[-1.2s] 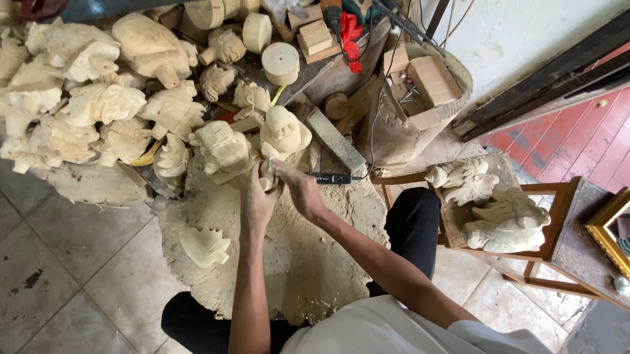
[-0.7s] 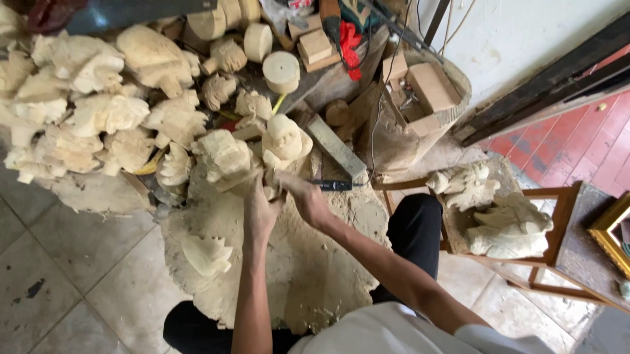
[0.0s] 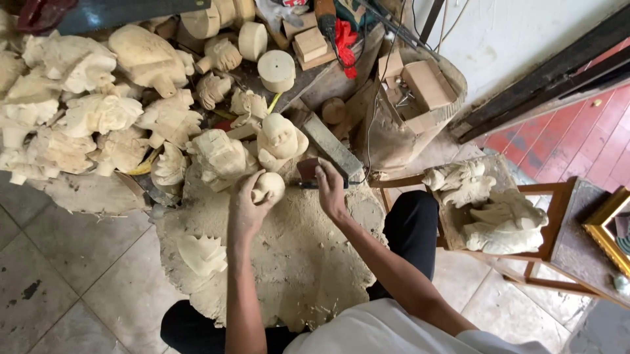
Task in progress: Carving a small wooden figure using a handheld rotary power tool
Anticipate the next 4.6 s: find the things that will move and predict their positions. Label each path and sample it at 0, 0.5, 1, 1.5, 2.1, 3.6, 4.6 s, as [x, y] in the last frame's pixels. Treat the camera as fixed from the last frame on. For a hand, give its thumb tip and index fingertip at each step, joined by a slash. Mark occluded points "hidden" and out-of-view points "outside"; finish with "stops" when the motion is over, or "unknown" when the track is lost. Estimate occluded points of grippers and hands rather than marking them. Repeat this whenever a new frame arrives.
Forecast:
small rounded wooden figure: [268, 188] [266, 182] [279, 190] [275, 192] [285, 190] [272, 187] [272, 184]
reddish-brown sandpaper piece: [308, 169] [276, 170] [298, 169] [291, 183] [291, 181] [301, 185] [282, 177]
left hand: [272, 199]/[262, 175] [281, 192]/[260, 167] [297, 191]/[282, 175] [260, 181]/[253, 164] [276, 175]/[273, 168] [287, 186]/[259, 167] [288, 191]/[265, 169]
right hand: [315, 168]/[308, 159] [282, 181]/[272, 176] [305, 171]/[299, 167] [292, 190]/[286, 185] [296, 185]/[287, 180] [311, 183]/[303, 181] [290, 187]/[281, 179]

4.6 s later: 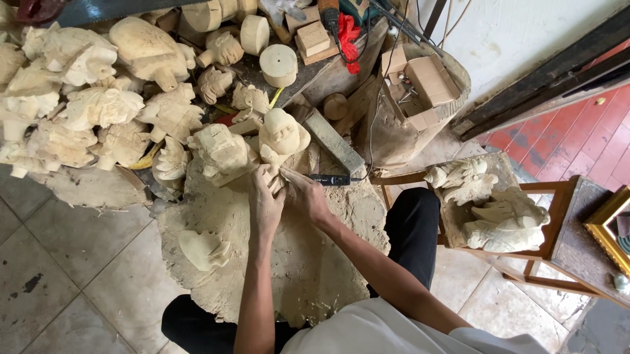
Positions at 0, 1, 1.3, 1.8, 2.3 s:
left hand: [289, 187]/[267, 164] [292, 189]/[274, 165] [290, 186]/[274, 163] [288, 187]/[265, 179] [280, 184]/[257, 177]

